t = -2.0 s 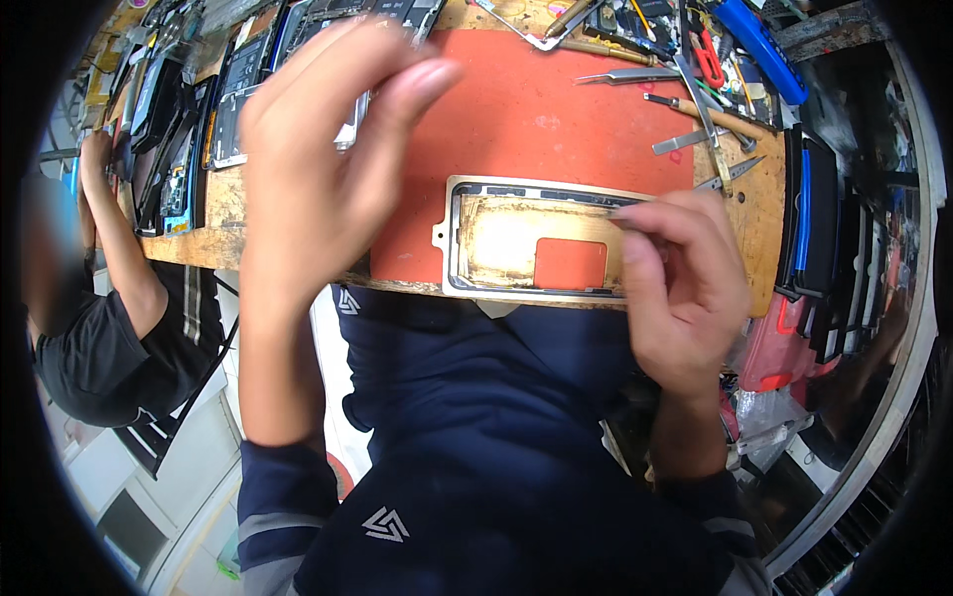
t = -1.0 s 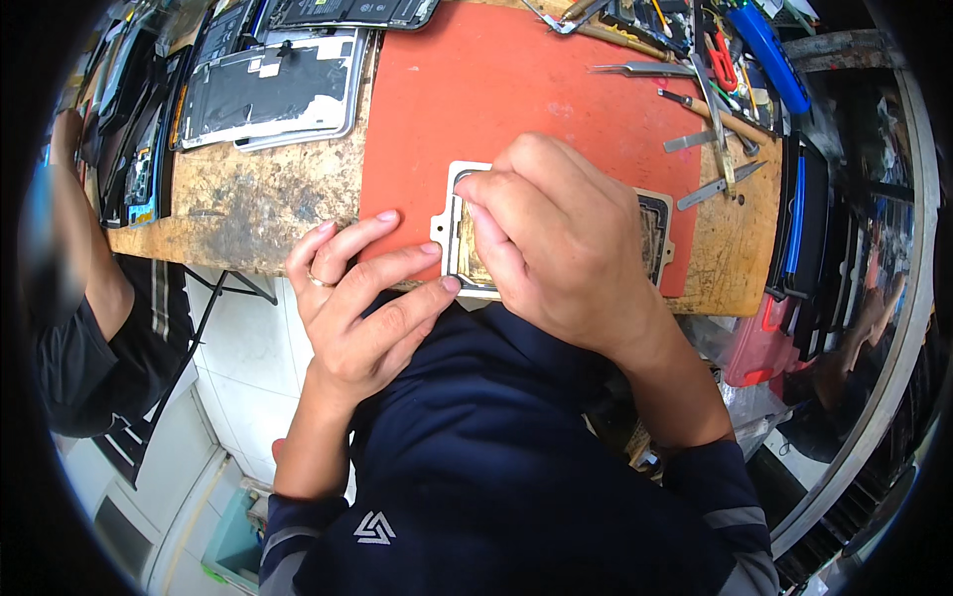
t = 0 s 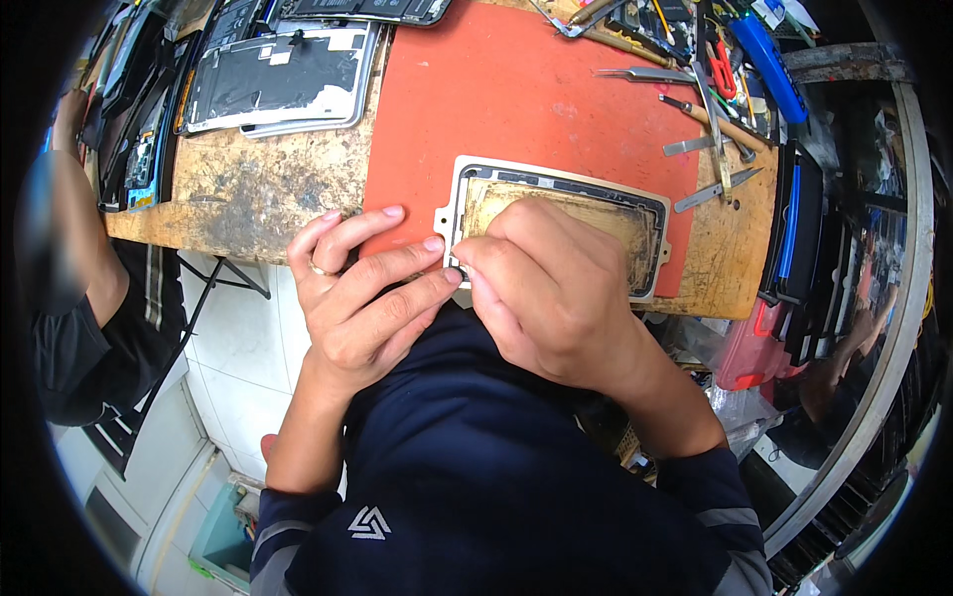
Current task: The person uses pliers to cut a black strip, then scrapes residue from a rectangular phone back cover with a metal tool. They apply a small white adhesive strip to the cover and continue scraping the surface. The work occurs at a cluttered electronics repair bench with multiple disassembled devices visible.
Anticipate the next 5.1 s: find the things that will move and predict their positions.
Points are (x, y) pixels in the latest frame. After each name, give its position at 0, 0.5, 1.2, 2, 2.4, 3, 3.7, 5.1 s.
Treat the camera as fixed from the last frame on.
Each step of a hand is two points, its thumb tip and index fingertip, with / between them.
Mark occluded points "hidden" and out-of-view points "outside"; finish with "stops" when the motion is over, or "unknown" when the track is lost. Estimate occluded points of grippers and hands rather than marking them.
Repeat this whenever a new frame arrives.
left hand: (443, 292)/(447, 279) (442, 290)/(431, 290) (443, 290)/(431, 291) (456, 306)/(446, 267) (255, 298)/(254, 307) unknown
right hand: (487, 272)/(469, 249) (488, 273)/(480, 248) (484, 282)/(480, 260) (655, 155)/(655, 108) (572, 295)/(578, 173) (484, 14)/outside unknown

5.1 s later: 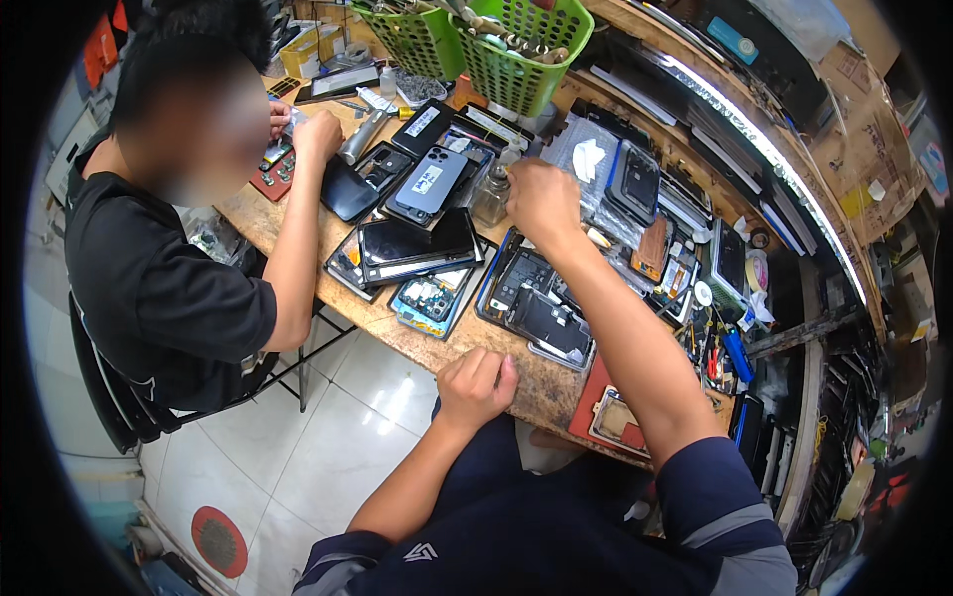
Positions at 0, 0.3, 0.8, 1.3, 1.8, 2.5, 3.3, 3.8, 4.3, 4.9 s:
pen-like brush with yellow tip: (503, 171) (510, 159) (513, 142) (643, 407) (628, 426) (636, 444) (672, 463) (671, 476) (652, 459) (699, 469)
left hand: (506, 355)/(497, 367) (506, 352)/(496, 364) (493, 344)/(484, 361) (555, 434)/(559, 411) (557, 443)/(565, 376) (557, 437)/(581, 369) (551, 435)/(572, 366) (559, 438)/(588, 393) (582, 448)/(595, 440) (583, 447)/(597, 439)
right hand: (511, 176)/(516, 179) (513, 165)/(516, 166) (513, 148)/(514, 145) (615, 401)/(612, 390) (591, 421)/(585, 408) (599, 451)/(598, 440) (636, 460)/(634, 448) (646, 477)/(646, 467) (632, 455)/(629, 451) (673, 459)/(675, 449)

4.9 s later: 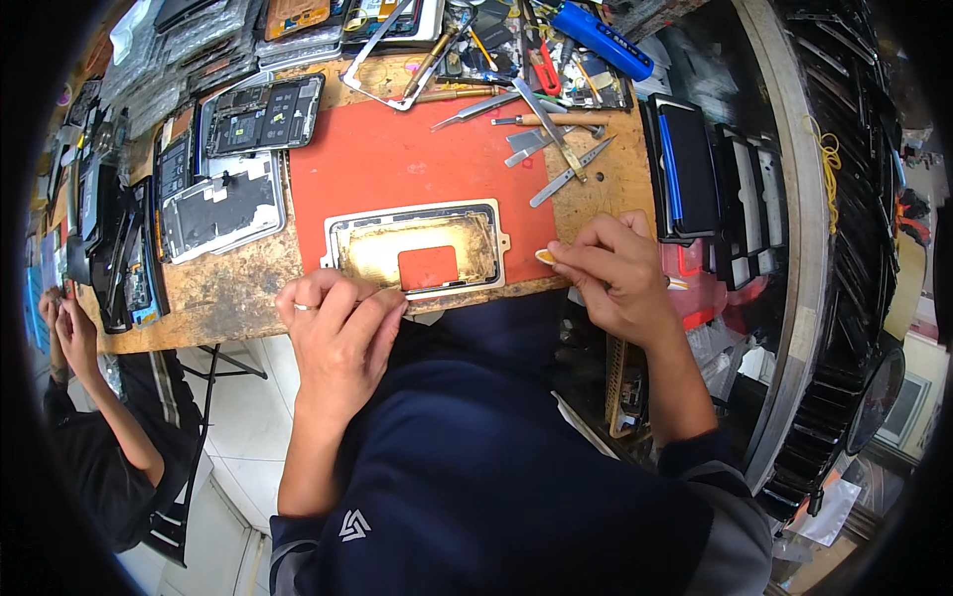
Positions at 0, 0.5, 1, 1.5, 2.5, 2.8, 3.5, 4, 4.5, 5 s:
pen-like brush with yellow tip: (610, 270) (570, 281) (564, 285) (531, 207) (541, 204) (505, 201) (531, 208) (444, 207) (313, 61) (161, 35)
left hand: (395, 310)/(394, 298) (440, 304)/(449, 289) (448, 302)/(451, 289) (451, 302)/(456, 289) (456, 299)/(459, 287) (453, 315)/(461, 291) (448, 319)/(457, 290) (427, 336)/(436, 310) (207, 275)/(203, 260) (224, 264)/(220, 254)
right hand: (554, 265)/(546, 250) (523, 278)/(509, 272) (504, 288)/(495, 276) (486, 227)/(473, 218) (504, 221)/(491, 215) (447, 217)/(432, 212) (471, 218)/(456, 215) (417, 224)/(400, 220) (283, 86)/(268, 72) (128, 91)/(129, 92)

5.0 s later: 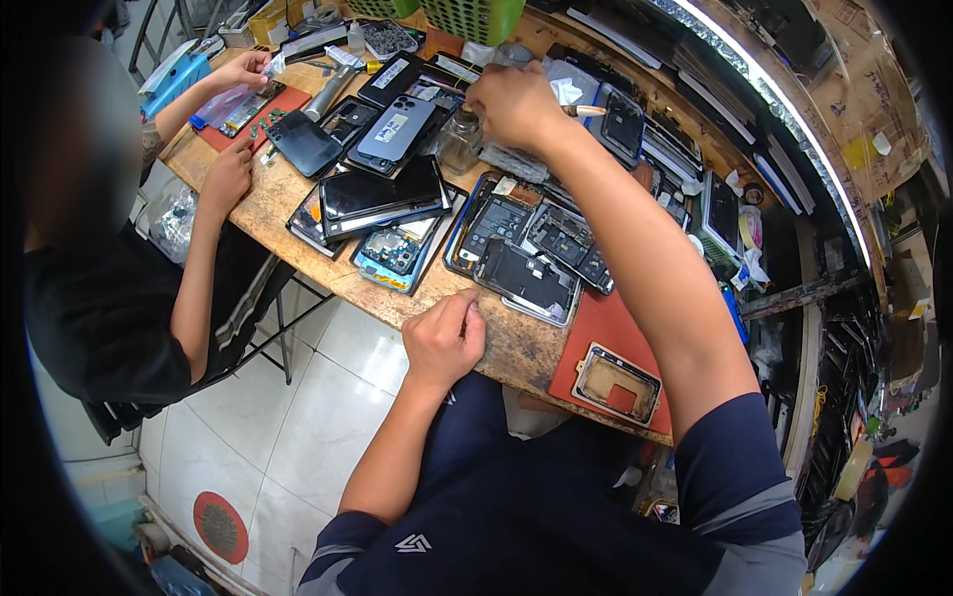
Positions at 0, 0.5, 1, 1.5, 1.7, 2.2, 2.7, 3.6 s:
pen-like brush with yellow tip: (536, 109) (651, 276) (651, 380) (661, 384) (655, 381) (683, 403) (695, 415) (680, 408)
left hand: (469, 305)/(473, 296) (453, 300)/(459, 290) (554, 380)/(563, 367) (562, 387)/(567, 360) (559, 387)/(568, 359) (557, 384)/(570, 357) stops
right hand: (482, 109)/(475, 107) (619, 271)/(611, 262) (622, 371)/(618, 366) (629, 372)/(622, 362) (625, 374)/(618, 369) (648, 382)/(643, 377) (674, 408)/(674, 400) (656, 399)/(654, 387)

